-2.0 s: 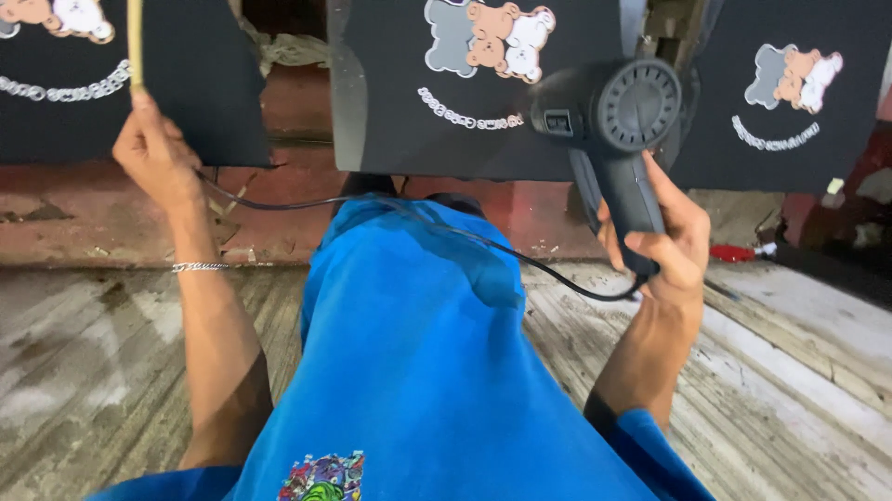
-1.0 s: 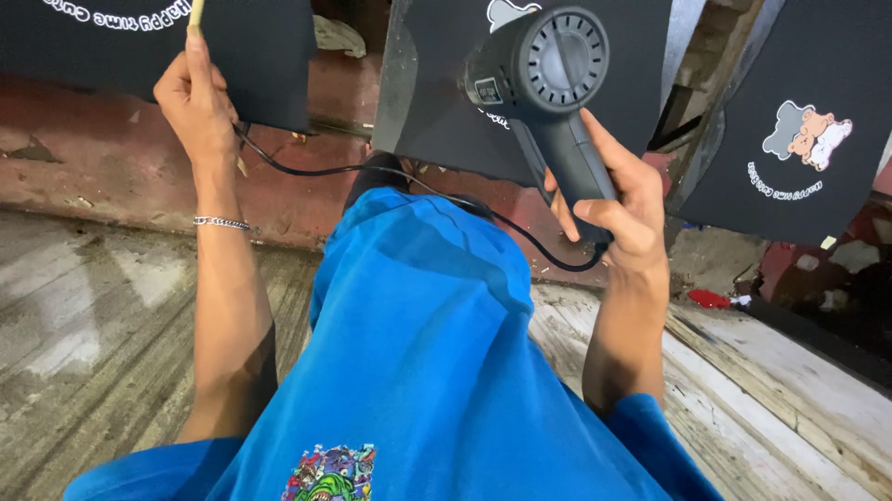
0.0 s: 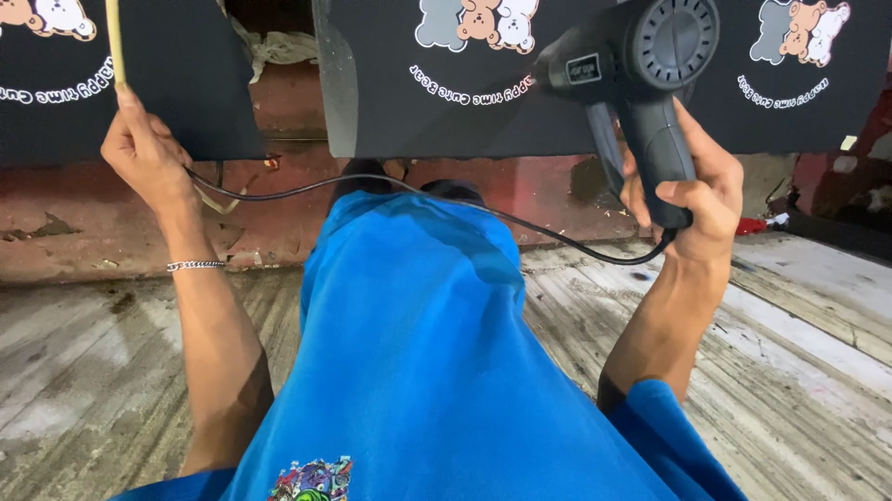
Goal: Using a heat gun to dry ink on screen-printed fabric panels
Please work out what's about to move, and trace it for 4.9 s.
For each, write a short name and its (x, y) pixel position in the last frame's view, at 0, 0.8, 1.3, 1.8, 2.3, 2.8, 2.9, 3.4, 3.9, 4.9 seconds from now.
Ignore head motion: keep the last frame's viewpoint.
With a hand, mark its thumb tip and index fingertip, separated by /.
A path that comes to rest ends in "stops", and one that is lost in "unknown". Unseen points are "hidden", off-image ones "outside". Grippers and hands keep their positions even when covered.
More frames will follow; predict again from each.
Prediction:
dark gray heat gun: (641, 78) (479, 94) (602, 51) (115, 61) outside outside outside outside outside outside
yellow extension cable: (114, 42) outside outside outside outside outside outside outside outside outside
left hand: (118, 94)/(163, 142) (129, 103)/(165, 133) (118, 100)/(163, 141) outside outside outside outside outside outside outside
right hand: (661, 186)/(661, 88) (530, 195)/(514, 95) (529, 44)/(511, 1) (180, 201)/(166, 111) outside outside outside outside outside outside

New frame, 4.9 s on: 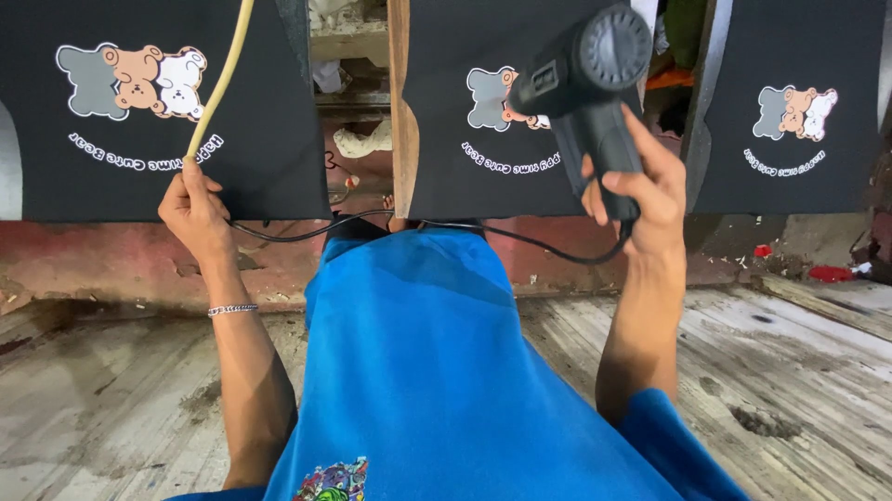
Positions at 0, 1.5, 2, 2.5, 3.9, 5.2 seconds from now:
dark gray heat gun: (590, 90) (539, 151) (531, 159) (602, 188) (676, 164) (625, 126)
yellow extension cable: (226, 77) (213, 108) (211, 117) (209, 122) (221, 84) (211, 110)
right hand: (606, 176)/(611, 98) (569, 240)/(570, 156) (563, 251)/(565, 169) (614, 277)/(626, 202) (676, 244)/(693, 172) (638, 214)/(650, 137)

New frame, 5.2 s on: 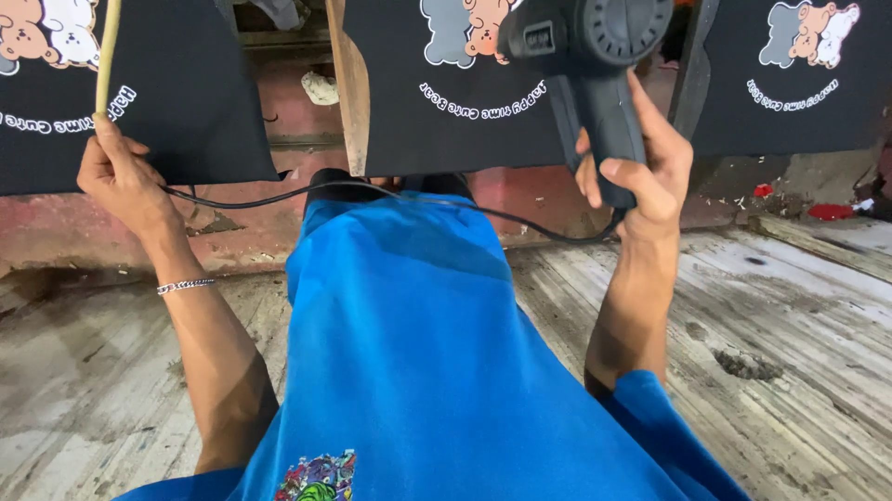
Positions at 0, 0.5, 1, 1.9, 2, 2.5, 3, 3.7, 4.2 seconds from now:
dark gray heat gun: (594, 58) (612, 51) (610, 43) (651, 29) (636, 37) outside outside outside (395, 121)
yellow extension cable: (107, 56) (121, 56) (117, 55) (123, 52) (122, 52) (121, 50) (124, 43) (125, 35) outside
left hand: (97, 123)/(144, 158) (115, 127)/(167, 157) (113, 127)/(167, 159) (118, 128)/(169, 157) (117, 129)/(169, 157) (115, 127)/(168, 156) (121, 127)/(169, 158) (119, 123)/(169, 153) (375, 214)/(373, 182)
right hand: (606, 167)/(623, 71) (628, 160)/(644, 60) (635, 151)/(645, 51) (660, 143)/(673, 44) (653, 145)/(665, 46) (642, 99)/outside (657, 93)/outside (680, 92)/outside (527, 246)/(524, 167)

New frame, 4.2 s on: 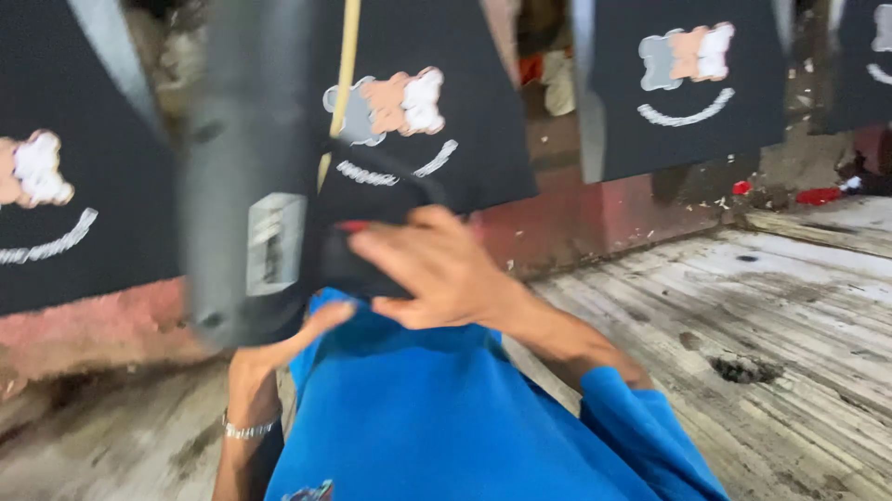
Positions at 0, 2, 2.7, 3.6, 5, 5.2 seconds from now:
dark gray heat gun: (279, 209) hidden (344, 272) outside outside outside
yellow extension cable: (344, 81) hidden outside outside outside outside
right hand: (380, 300)/(359, 236) (829, 26)/outside (357, 371)/(325, 297) outside outside outside

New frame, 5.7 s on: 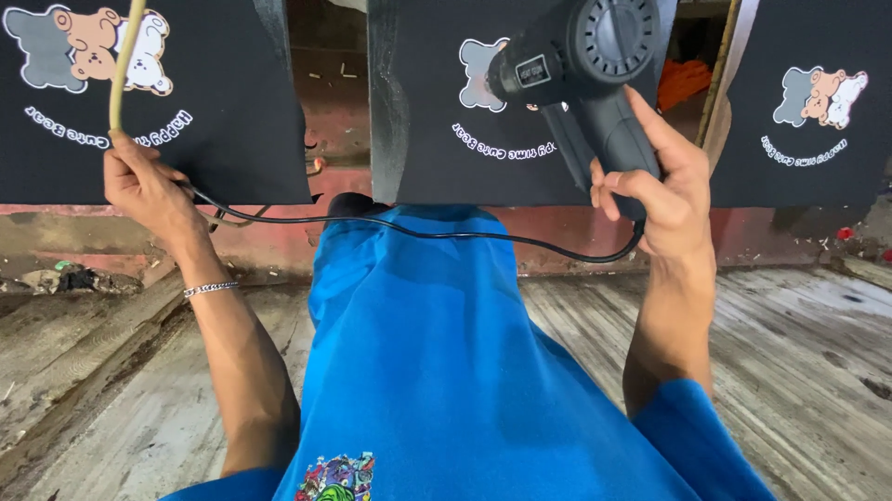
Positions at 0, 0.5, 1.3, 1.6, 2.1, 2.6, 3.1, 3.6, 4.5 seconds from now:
dark gray heat gun: (588, 78) (601, 100) (539, 96) (537, 110) (580, 184) (546, 159) (642, 176) (652, 170) (651, 132)
yellow extension cable: (123, 63) (122, 77) (122, 97) (116, 102) (122, 101) (117, 102) (115, 136) (120, 121) (135, 38)
right hand: (613, 179)/(621, 85) (618, 209)/(638, 111) (569, 192)/(579, 95) (573, 208)/(580, 113) (606, 274)/(618, 189) (576, 251)/(585, 164) (644, 272)/(675, 191) (652, 265)/(688, 189) (643, 225)/(683, 147)

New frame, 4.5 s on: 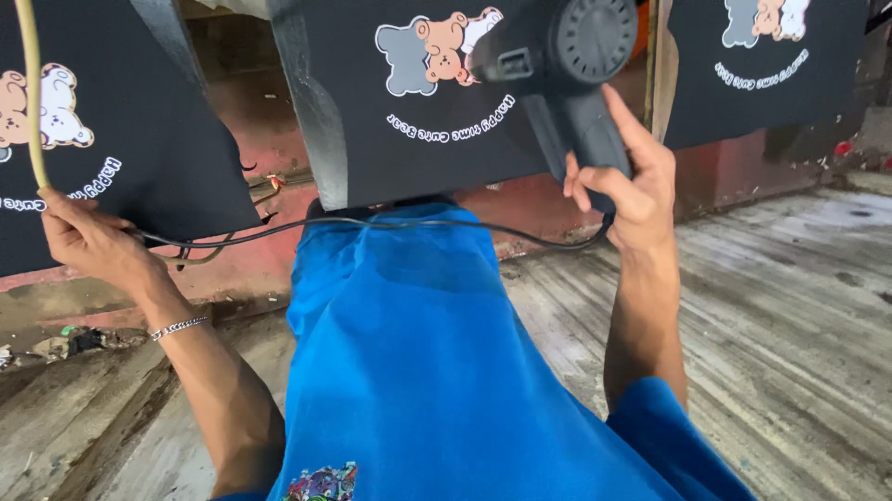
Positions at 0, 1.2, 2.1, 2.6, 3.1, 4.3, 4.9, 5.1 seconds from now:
dark gray heat gun: (569, 78) (533, 66) (579, 50) (587, 52) (549, 18) outside (359, 121) (550, 50)
yellow extension cable: (32, 92) (41, 102) (37, 93) (33, 91) (38, 97) (52, 157) (76, 170) (185, 150)
left hand: (44, 200)/(93, 214) (48, 199)/(96, 212) (45, 198)/(95, 214) (42, 198)/(94, 212) (46, 200)/(97, 213) (58, 229)/(100, 234) (60, 268)/(106, 267) (170, 232)/(205, 234)
right hand: (582, 178)/(605, 87) (562, 165)/(570, 61) (595, 157)/(612, 64) (597, 156)/(615, 57) (578, 126)/(588, 21) (623, 158)/(600, 39) (471, 242)/(399, 96) (643, 174)/(598, 28)

